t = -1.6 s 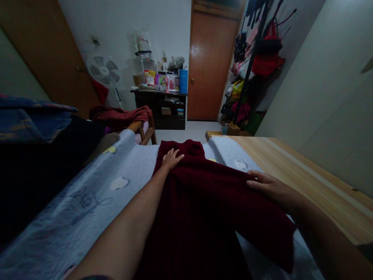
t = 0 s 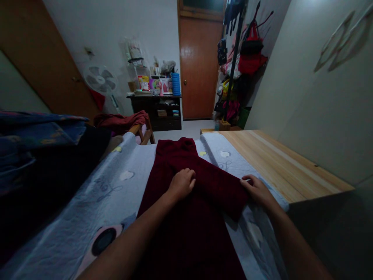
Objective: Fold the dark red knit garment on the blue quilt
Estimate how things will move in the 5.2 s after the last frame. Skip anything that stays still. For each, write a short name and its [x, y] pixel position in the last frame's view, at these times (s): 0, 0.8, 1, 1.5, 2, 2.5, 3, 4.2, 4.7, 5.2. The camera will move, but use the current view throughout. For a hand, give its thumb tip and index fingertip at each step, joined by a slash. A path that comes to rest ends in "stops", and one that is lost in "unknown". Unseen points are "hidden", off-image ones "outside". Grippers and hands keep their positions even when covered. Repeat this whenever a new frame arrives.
dark red knit sweater: [185, 201] [187, 208] [186, 209] [184, 206] [186, 204] [182, 198] [182, 197] [183, 200] [179, 193] [178, 190]
left hand: [194, 179]/[194, 178] [230, 210]/[232, 191] [231, 206]/[236, 195] [232, 210]/[236, 196] [180, 178]/[175, 167] [180, 162]/[180, 163] [186, 164]/[186, 157] [188, 165]/[185, 158] [181, 163]/[183, 158] [175, 158]/[171, 153]
right hand: [241, 182]/[240, 180] [248, 184]/[241, 186] [249, 183]/[242, 184] [250, 185]/[244, 179] [202, 173]/[197, 166] [187, 184]/[191, 172] [189, 169]/[190, 160] [207, 183]/[208, 177] [184, 152]/[183, 147] [182, 159]/[180, 154]

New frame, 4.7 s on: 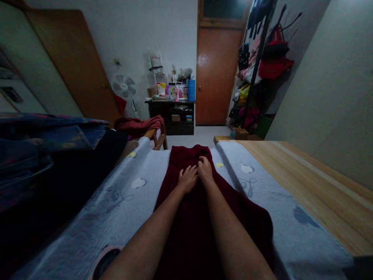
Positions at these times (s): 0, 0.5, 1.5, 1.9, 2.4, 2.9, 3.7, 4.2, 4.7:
dark red knit sweater: [194, 212] [192, 207] [193, 204] [193, 202] [195, 203] [197, 204] [194, 201] [190, 197] [192, 202]
left hand: [196, 176]/[198, 169] [190, 168]/[185, 162] [191, 159]/[187, 153] [192, 160]/[187, 153] [189, 161]/[189, 154] [191, 161]/[189, 155] [190, 155]/[190, 160] [186, 163]/[186, 160] [185, 161]/[182, 159]
right hand: [201, 163]/[199, 157] [197, 171]/[195, 165] [196, 171]/[194, 166] [196, 171]/[202, 164] [198, 171]/[205, 165] [221, 189]/[224, 187] [210, 199]/[205, 194] [183, 214]/[180, 213] [201, 180]/[196, 188]

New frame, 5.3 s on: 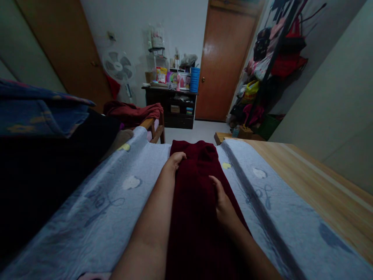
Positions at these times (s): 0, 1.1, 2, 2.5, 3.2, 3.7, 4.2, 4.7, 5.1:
left hand: [188, 159]/[186, 158] [193, 153]/[192, 154] [191, 161]/[197, 151] [191, 159]/[198, 150] [187, 155]/[191, 150] [188, 159]/[190, 148] [189, 156]/[190, 147] [189, 155]/[186, 144] [193, 158]/[194, 148]
right hand: [205, 199]/[208, 176] [219, 199]/[214, 196] [222, 211]/[214, 210] [221, 211]/[214, 210] [221, 212]/[213, 209] [223, 215]/[215, 212] [234, 199]/[224, 196] [191, 214]/[192, 190] [192, 214]/[193, 190]

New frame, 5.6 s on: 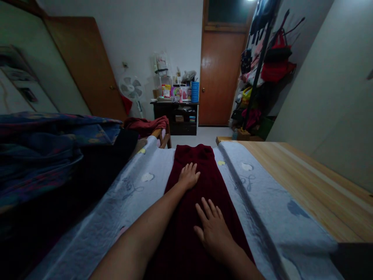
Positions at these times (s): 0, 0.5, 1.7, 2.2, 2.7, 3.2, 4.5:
dark red knit sweater: [195, 202] [198, 204] [196, 218] [197, 225] [196, 225] [194, 226] [193, 206]
left hand: [199, 173]/[195, 164] [201, 194]/[199, 180] [184, 275]/[195, 260] outside outside/[191, 274] outside outside/[206, 276]
right hand: [196, 229]/[195, 205] [198, 245]/[197, 220] outside/[194, 252] [210, 278]/[196, 265] outside/[198, 276] [206, 242]/[200, 242] [182, 188]/[183, 176]

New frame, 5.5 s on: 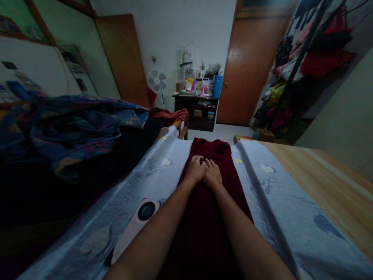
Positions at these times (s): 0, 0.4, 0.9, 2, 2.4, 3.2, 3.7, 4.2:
dark red knit sweater: [206, 194] [208, 191] [206, 185] stops
left hand: [203, 164]/[205, 159] [197, 162]/[198, 156] [200, 166]/[197, 153] [195, 155]/[190, 148] [197, 150]/[197, 149] [196, 147]/[192, 147] [205, 147]/[207, 144] [203, 149]/[203, 144]
right hand: [202, 170]/[202, 162] [204, 170]/[203, 161] [206, 151]/[201, 151] [202, 157]/[201, 152] [203, 156]/[202, 150] [201, 156]/[201, 151] [201, 156]/[201, 152] [205, 157]/[204, 157]

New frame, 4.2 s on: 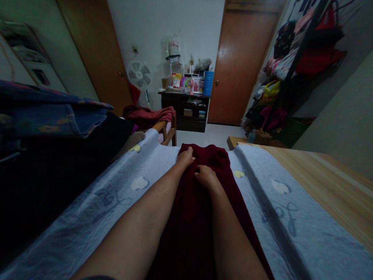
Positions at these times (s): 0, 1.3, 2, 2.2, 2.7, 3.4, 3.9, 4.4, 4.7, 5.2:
dark red knit sweater: [202, 212] [202, 212] [201, 212] [201, 211] [202, 215] [201, 211] [201, 211] [202, 212] [202, 218] [204, 226]
left hand: [194, 159]/[193, 153] [212, 185]/[205, 171] [214, 187]/[213, 175] [217, 190]/[210, 174] [217, 192]/[206, 172] [218, 194]/[203, 172] [217, 195]/[196, 170] [219, 202]/[197, 172] stops
right hand: [197, 174]/[195, 173] [215, 161]/[215, 156] [216, 156]/[214, 153] [215, 156]/[214, 154] [212, 163]/[209, 160] [205, 163]/[205, 159] [194, 164]/[191, 158] [193, 162]/[194, 154] [200, 154]/[198, 150] [200, 176]/[199, 169]

